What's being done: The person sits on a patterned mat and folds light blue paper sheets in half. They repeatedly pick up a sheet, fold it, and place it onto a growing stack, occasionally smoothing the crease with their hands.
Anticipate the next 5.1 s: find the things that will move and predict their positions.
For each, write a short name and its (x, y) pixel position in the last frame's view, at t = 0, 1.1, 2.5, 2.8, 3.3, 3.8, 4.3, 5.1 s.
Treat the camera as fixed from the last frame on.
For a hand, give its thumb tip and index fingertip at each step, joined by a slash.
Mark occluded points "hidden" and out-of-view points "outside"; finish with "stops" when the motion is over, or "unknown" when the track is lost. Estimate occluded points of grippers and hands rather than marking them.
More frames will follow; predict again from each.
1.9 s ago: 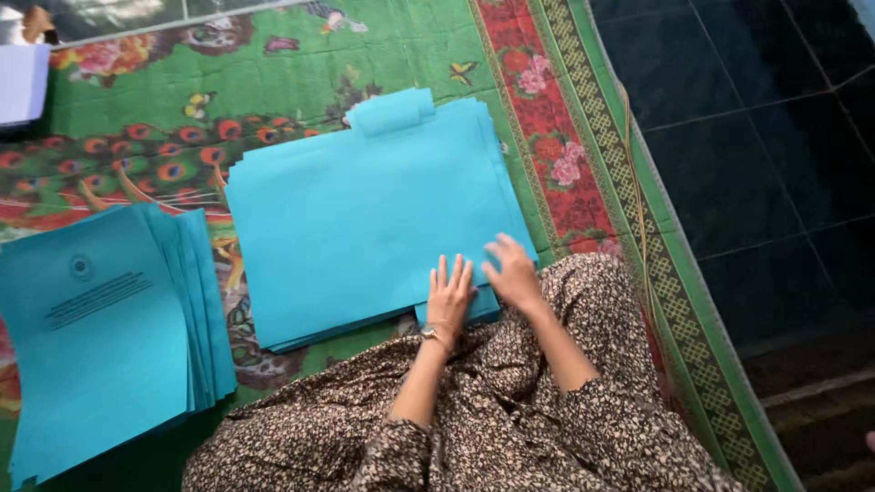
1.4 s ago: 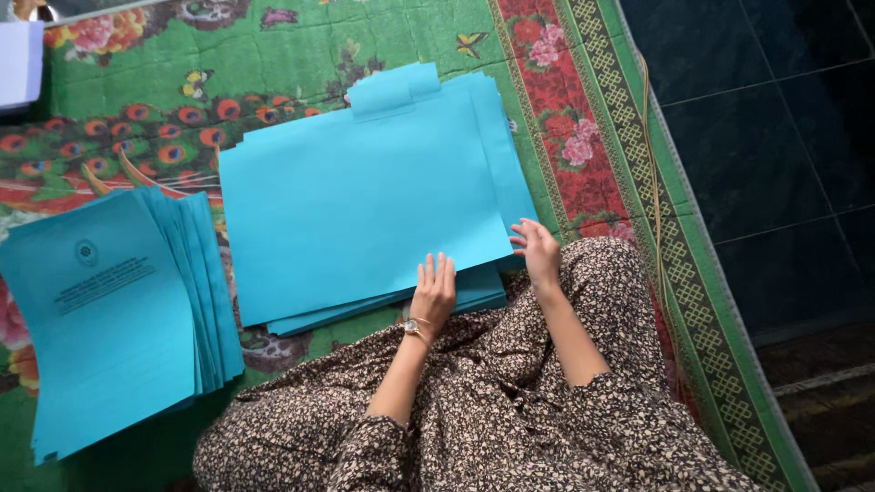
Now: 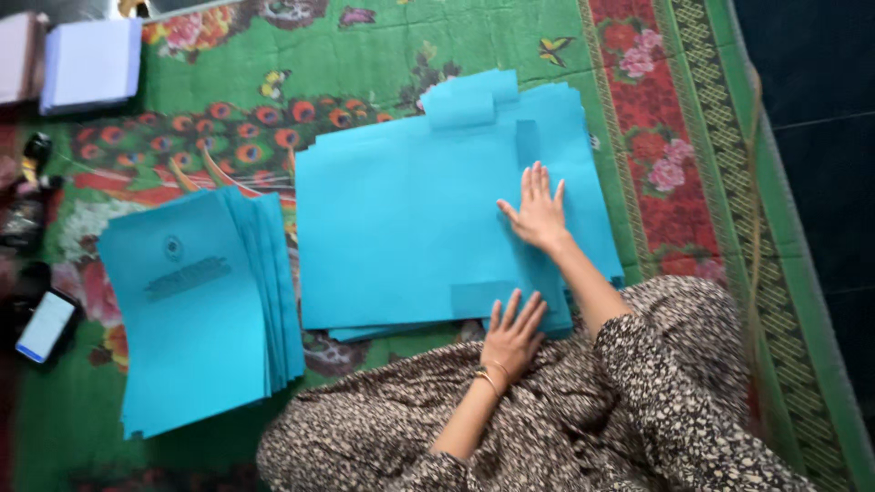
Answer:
light blue paper folder: (421, 221) (411, 223) (417, 228) (423, 228) (421, 232) (417, 237) (421, 232) (475, 231)
left hand: (543, 334)/(548, 304) (542, 324)/(544, 294) (545, 332)/(542, 298) (546, 332)/(548, 297) (520, 318)/(521, 308) (402, 318)/(362, 329) (417, 313)/(407, 309) (491, 334)/(461, 303)
right hand: (498, 203)/(527, 172) (485, 159)/(485, 125) (503, 247)/(527, 209) (485, 170)/(518, 136) (507, 238)/(525, 202) (508, 271)/(521, 238) (508, 271)/(516, 238) (542, 234)/(557, 210)

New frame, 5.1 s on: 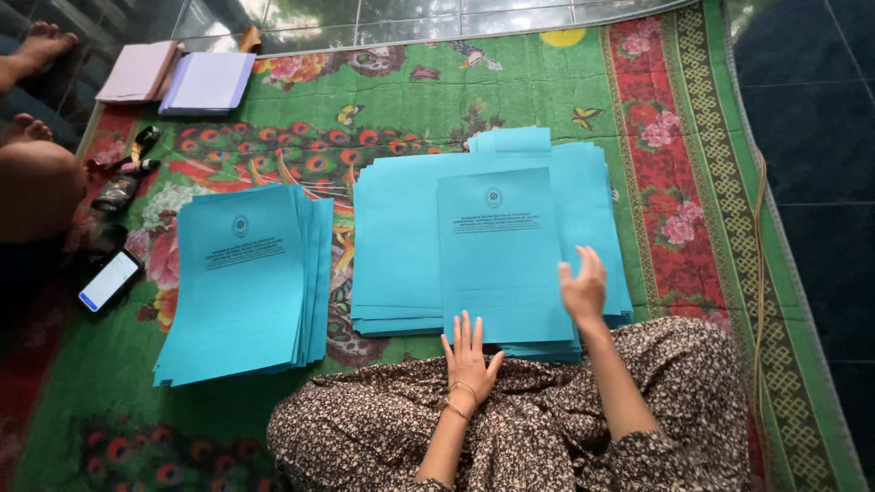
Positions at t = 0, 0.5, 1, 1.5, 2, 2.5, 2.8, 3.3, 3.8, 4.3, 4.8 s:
light blue paper folder: (502, 256) (498, 255) (506, 259) (503, 261) (499, 257) (499, 259) (498, 257) (495, 255) (498, 263) (475, 277) (398, 266)
light blue paper folder: (410, 235) (410, 235) (410, 235) (410, 235) (410, 235) (410, 235) (410, 235) (410, 235) (410, 235) (410, 235) (492, 244)
left hand: (504, 352)/(480, 319) (502, 334)/(478, 302) (481, 222)/(457, 201) (481, 233)/(452, 211) (494, 318)/(462, 291) (494, 329)/(462, 299) (492, 325)/(461, 297) (491, 325)/(460, 296) (484, 329)/(451, 304) (495, 347)/(467, 339) (409, 347)/(387, 345)
right hand: (562, 267)/(577, 246) (505, 266)/(516, 233) (504, 265)/(514, 237) (504, 267)/(514, 239) (503, 269)/(513, 239) (456, 263)/(455, 230) (458, 222)/(461, 191) (509, 253)/(525, 224) (522, 304)/(535, 279) (524, 327)/(532, 307) (526, 319)/(532, 294)

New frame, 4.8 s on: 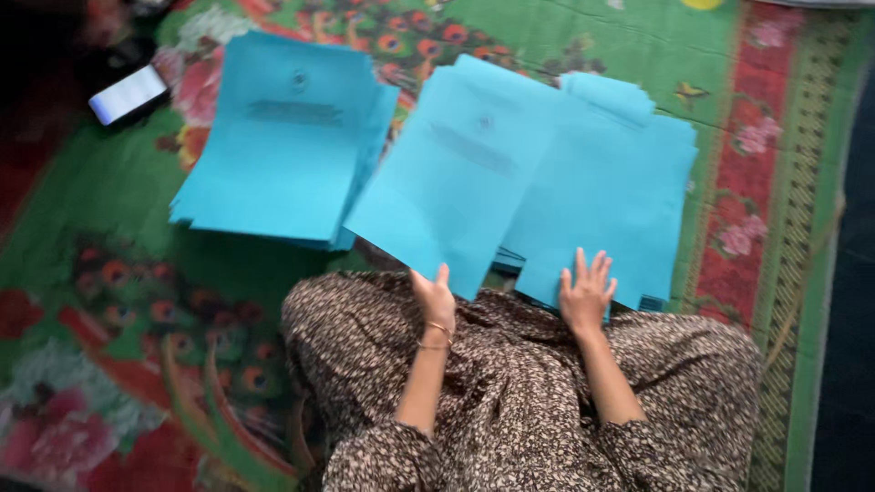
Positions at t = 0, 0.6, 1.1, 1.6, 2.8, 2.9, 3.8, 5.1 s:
light blue paper folder: (458, 178) (300, 140) stops
light blue paper folder: (574, 184) (544, 175) (559, 176) (567, 182) (561, 181) (563, 182) (553, 173) (558, 176)
left hand: (447, 261)/(422, 254) (311, 219)/(268, 235) (524, 308)/(536, 257) (527, 285)/(535, 282) (562, 302)/(559, 265) (564, 301)/(558, 263) (594, 335)/(617, 305) (617, 334)/(631, 306)
right hand: (565, 272)/(578, 250) (564, 271)/(579, 249) (543, 276)/(575, 244) (551, 292)/(576, 257) (596, 285)/(623, 263) (613, 287)/(649, 267) (607, 290)/(624, 268) (612, 151)/(626, 132)

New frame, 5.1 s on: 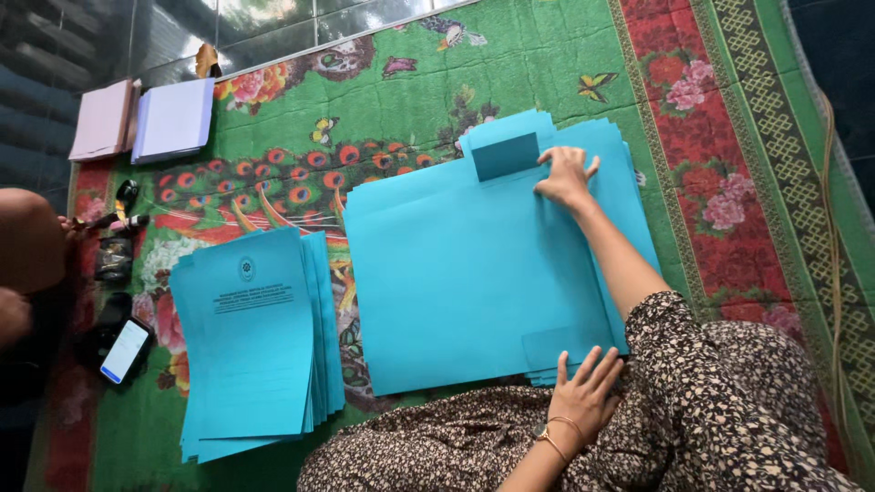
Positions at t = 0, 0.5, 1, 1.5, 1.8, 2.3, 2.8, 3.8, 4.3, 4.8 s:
light blue paper folder: (476, 271) (462, 311) (456, 307) (459, 306) (461, 308) (468, 302) (495, 287) (520, 277) (527, 281) (535, 278)
left hand: (623, 397)/(623, 360) (609, 401)/(615, 366) (518, 214)/(503, 187) (508, 217)/(485, 197) (473, 240)/(437, 233) (397, 362)/(359, 377) (438, 368)/(427, 336) (532, 358)/(494, 324) (514, 337)/(488, 311) (477, 229)/(458, 203)
right hand: (537, 190)/(541, 164) (523, 218)/(502, 196) (513, 262)/(515, 224) (505, 269)/(504, 223) (514, 260)/(516, 224) (589, 300)/(610, 275) (597, 297)/(609, 274) (600, 296)/(600, 280) (516, 330)/(521, 292) (517, 344)/(522, 301)

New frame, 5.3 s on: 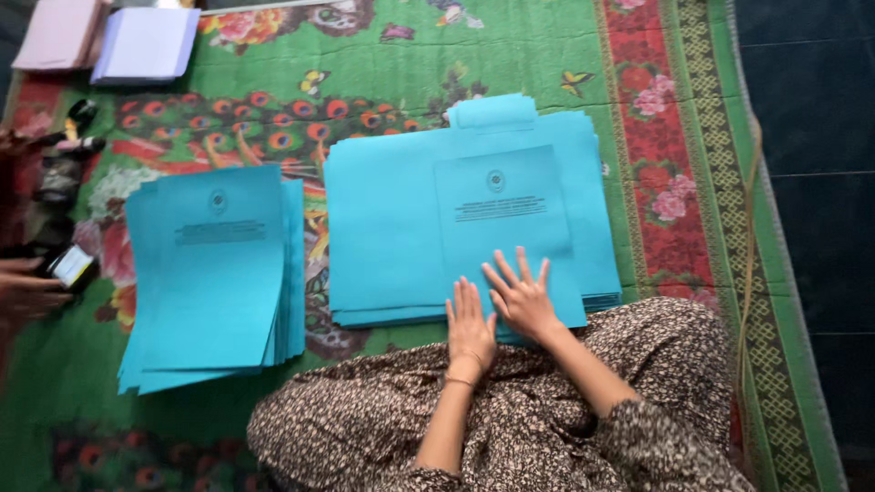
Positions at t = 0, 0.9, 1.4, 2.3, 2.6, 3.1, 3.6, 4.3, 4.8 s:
light blue paper folder: (506, 243) (504, 239) (498, 254) (499, 244) (499, 239) (498, 227) (499, 228) (303, 234) (205, 268)
left hand: (499, 316)/(474, 284) (468, 318)/(460, 297) (449, 319)/(430, 301) (450, 319)/(431, 302) (449, 319)/(430, 303) (440, 326)/(424, 312) (421, 331)/(418, 323) (355, 326)/(323, 338) (236, 339)/(190, 373)
right hand: (490, 293)/(481, 266) (527, 265)/(540, 244) (552, 274)/(565, 256) (560, 269)/(569, 253) (564, 265)/(574, 249) (573, 260)/(586, 241) (573, 261)/(583, 243) (521, 284)/(519, 276) (521, 291)/(517, 282)

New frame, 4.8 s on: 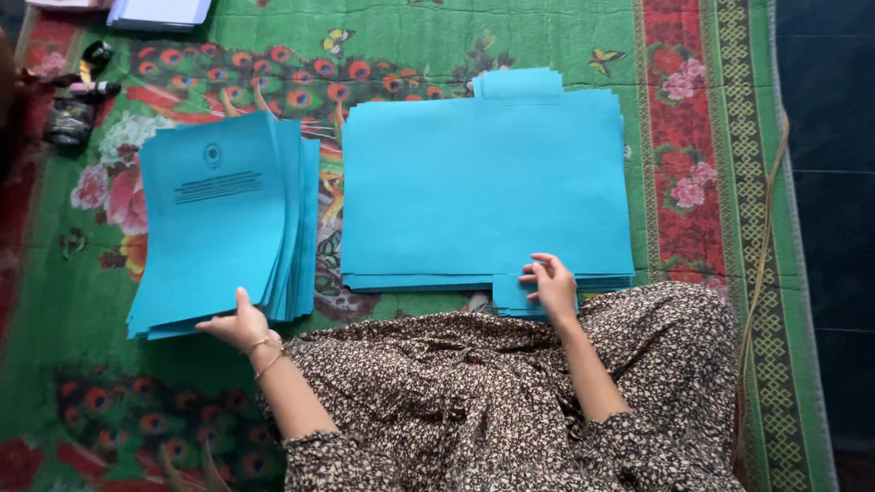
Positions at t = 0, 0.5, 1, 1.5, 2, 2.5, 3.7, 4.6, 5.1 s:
light blue paper folder: (485, 186) (485, 186) (476, 176) (478, 178) (477, 180) (474, 180) (449, 177) (448, 185) (463, 213)
left hand: (246, 292)/(200, 321) (360, 252)/(314, 257) (508, 294)/(490, 255) (478, 298)/(480, 267) (486, 301)/(498, 265) (486, 302)/(499, 267) (523, 301)/(542, 272) (545, 311)/(542, 280) (525, 305)/(481, 264)
right hand: (535, 265)/(531, 257) (500, 308)/(511, 260) (517, 307)/(514, 264) (510, 308)/(504, 277) (496, 243)/(503, 218) (544, 248)/(582, 229) (536, 298)/(551, 264) (535, 152)/(561, 114) (573, 180)/(600, 191)

